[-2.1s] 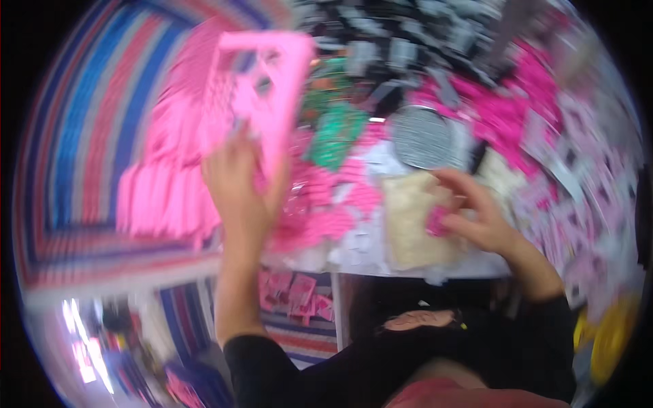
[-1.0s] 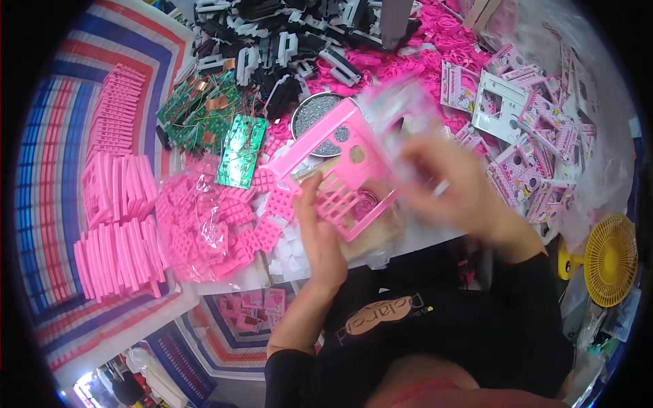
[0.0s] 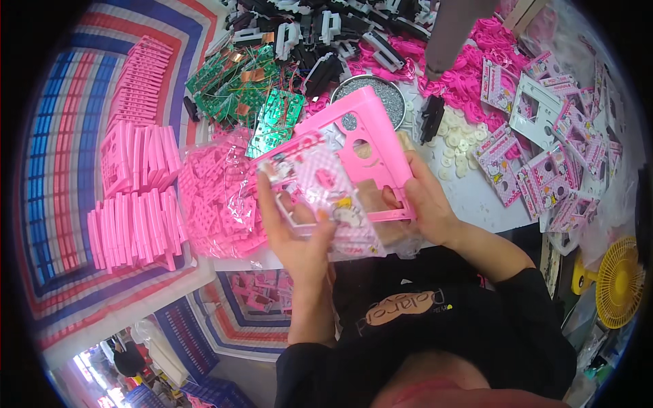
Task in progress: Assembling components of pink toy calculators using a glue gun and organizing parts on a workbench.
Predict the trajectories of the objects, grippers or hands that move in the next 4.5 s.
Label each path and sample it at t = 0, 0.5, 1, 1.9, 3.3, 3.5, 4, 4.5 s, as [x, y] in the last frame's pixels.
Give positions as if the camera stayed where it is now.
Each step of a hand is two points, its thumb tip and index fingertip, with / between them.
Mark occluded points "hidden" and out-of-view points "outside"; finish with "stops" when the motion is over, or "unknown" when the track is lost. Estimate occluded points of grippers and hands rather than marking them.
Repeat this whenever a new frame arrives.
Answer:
pink plastic toy housing: [357, 158] [357, 171] [364, 182] [361, 189] [335, 182] [337, 181] [345, 183] [338, 180]
printed cartoon faceplate: [321, 194] [349, 192] [348, 200] [349, 204] [333, 197] [335, 196] [336, 202] [340, 194]
left hand: [345, 214]/[273, 171] [357, 209]/[301, 169] [371, 219]/[310, 180] [363, 224]/[310, 184] [261, 188]/[282, 167] [262, 187]/[283, 163] [268, 181]/[292, 158] [275, 178]/[294, 167]
right hand: [397, 189]/[378, 170] [387, 219]/[375, 187] [386, 242]/[375, 186] [380, 241]/[367, 185] [396, 238]/[377, 182] [396, 239]/[376, 181] [387, 246]/[369, 189] [390, 223]/[376, 183]

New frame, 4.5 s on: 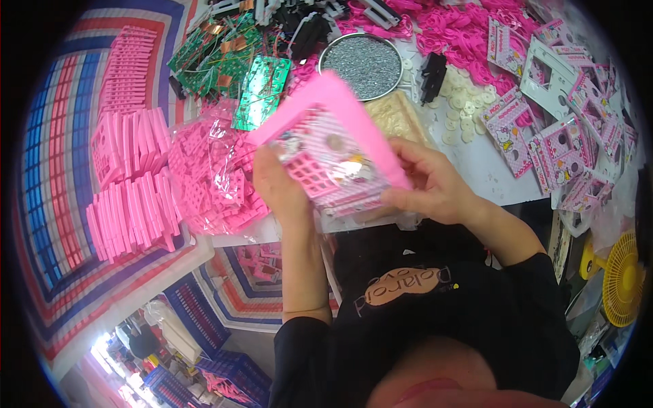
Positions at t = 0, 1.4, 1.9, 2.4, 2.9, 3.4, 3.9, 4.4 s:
pink plastic toy housing: [330, 146] [376, 153] [377, 150] [374, 150] [373, 153] [380, 155] [382, 155] [376, 149]
gray electric screwdriver: outside outside outside outside outside [437, 5] [433, 14] [529, 132]
small white plastic disc: hidden [452, 110] [429, 133] [404, 159] [400, 157] stops
left hand: [262, 147]/[283, 134] [381, 195]/[391, 166] [397, 194]/[400, 174] [391, 186]/[389, 166] [388, 190]/[387, 169] [366, 72]/[358, 70] [399, 133]/[393, 130] [401, 174]/[398, 168]
right hand: [387, 193]/[371, 148] [448, 132]/[443, 105] [443, 146]/[445, 135] [412, 160]/[413, 151] [404, 151]/[401, 139] [410, 139]/[408, 119] outside [442, 171]/[429, 136]

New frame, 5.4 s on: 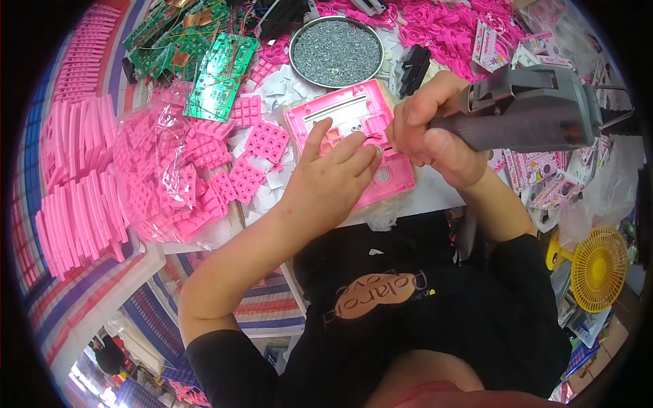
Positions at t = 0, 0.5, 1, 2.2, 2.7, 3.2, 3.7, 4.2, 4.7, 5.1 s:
gray electric screwdriver: [520, 114] [534, 117] [530, 116] [542, 106] [535, 99] [540, 85] [470, 32] stops
small white plastic disc: [377, 151] [378, 151] [376, 149] [377, 151] [375, 152] [380, 151] [385, 174] [390, 199] [410, 173] [404, 175]
left hand: [361, 176]/[373, 155] [364, 188]/[373, 155] [357, 186]/[371, 155] [354, 189]/[373, 152] [350, 183]/[369, 159] [364, 141]/[371, 136] [346, 170]/[344, 163] [383, 201]/[379, 193] [377, 178]/[379, 153] [376, 181]/[381, 154]
right hand: [425, 141]/[414, 116] [448, 135]/[434, 106] [438, 138]/[427, 105] [460, 131]/[447, 98] [462, 122]/[445, 88] [476, 101]/[454, 69] [480, 87]/[501, 55] [400, 200]/[397, 190] [421, 173]/[415, 163] [411, 175]/[415, 169]

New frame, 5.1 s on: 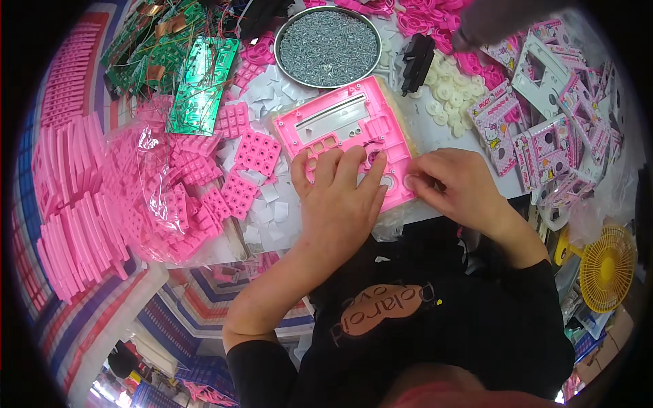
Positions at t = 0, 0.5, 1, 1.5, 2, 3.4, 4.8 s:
pink plastic toy housing: [347, 147] [352, 153] [257, 184] [274, 204] [274, 210] [282, 191] [351, 153]
small white plastic disc: [409, 183] [437, 163] hidden hidden hidden hidden hidden
left hand: [379, 188]/[383, 158] [306, 137]/[289, 113] [184, 198]/[159, 179] [211, 211]/[192, 193] [214, 212]/[196, 196] [210, 187]/[215, 163] [325, 160]/[280, 117]
right hand: [417, 181]/[421, 174] [444, 164]/[443, 152] [396, 161]/[391, 147] [371, 161]/[371, 157] [367, 158]/[366, 155] [466, 70]/[467, 69] [393, 159]/[386, 99]

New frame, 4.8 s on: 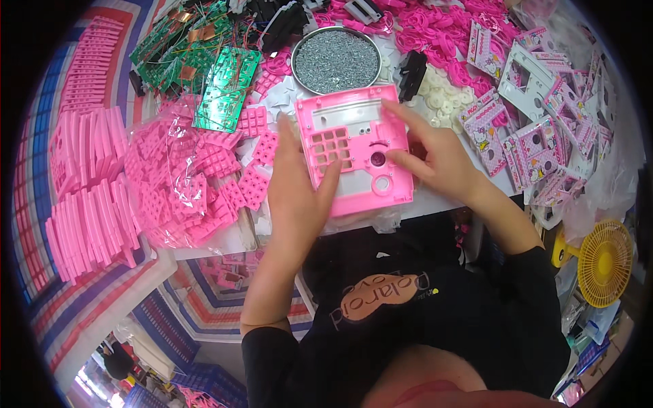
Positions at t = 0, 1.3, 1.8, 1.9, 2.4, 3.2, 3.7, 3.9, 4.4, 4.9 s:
gray electric screwdriver: [463, 24] [463, 24] [463, 24] [463, 24] [463, 24] [463, 24] [463, 24] [463, 24] [463, 24] [442, 42]
small white plastic disc: hidden hidden hidden hidden [389, 184] hidden hidden hidden [376, 159] [378, 157]
left hand: [332, 157]/[295, 119] [357, 195]/[360, 165] [357, 196]/[360, 168] [357, 196]/[360, 167] [383, 184]/[389, 189] [365, 195]/[364, 178] [364, 196]/[364, 179] [363, 195]/[363, 178] [378, 197]/[376, 166] [373, 199]/[376, 164]
right hand: [390, 157]/[384, 106] [443, 45]/[442, 27] [438, 91]/[438, 82] [431, 93]/[433, 83] [397, 186]/[397, 165] [382, 155]/[383, 147] [381, 152]/[387, 144] [380, 152]/[385, 144] [510, 58]/[516, 41] [437, 11]/outside

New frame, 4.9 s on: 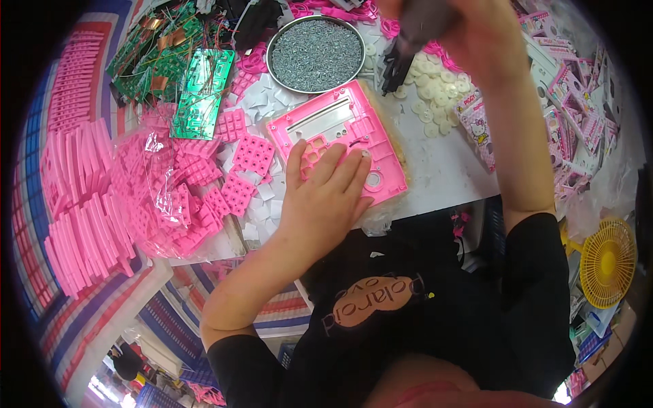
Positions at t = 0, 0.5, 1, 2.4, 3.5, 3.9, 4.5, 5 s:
pink plastic toy housing: [337, 150] [335, 151] [332, 156] [331, 163] [336, 158] [338, 156] [311, 189] [316, 207]
gray electric screwdriver: [423, 26] [462, 107] [493, 23] outside stops
pink button keypad: [253, 154] [253, 154] [253, 154] [316, 163] hidden hidden [303, 175] [303, 175]
green and brown wired circuit board: [202, 94] [202, 94] [202, 94] [202, 94] [203, 73] [162, 86] [47, 146] [108, 167]
left hand: [361, 200]/[362, 163] [358, 196]/[360, 168] [343, 185]/[341, 161] [322, 208]/[316, 186] [209, 104]/[207, 97] [137, 109]/[129, 97] [32, 163]/[30, 163] [92, 197]/[84, 177]
right hand: outside [349, 161]/[356, 140] [393, 75]/[381, 43] [315, 148]/[315, 135] unknown

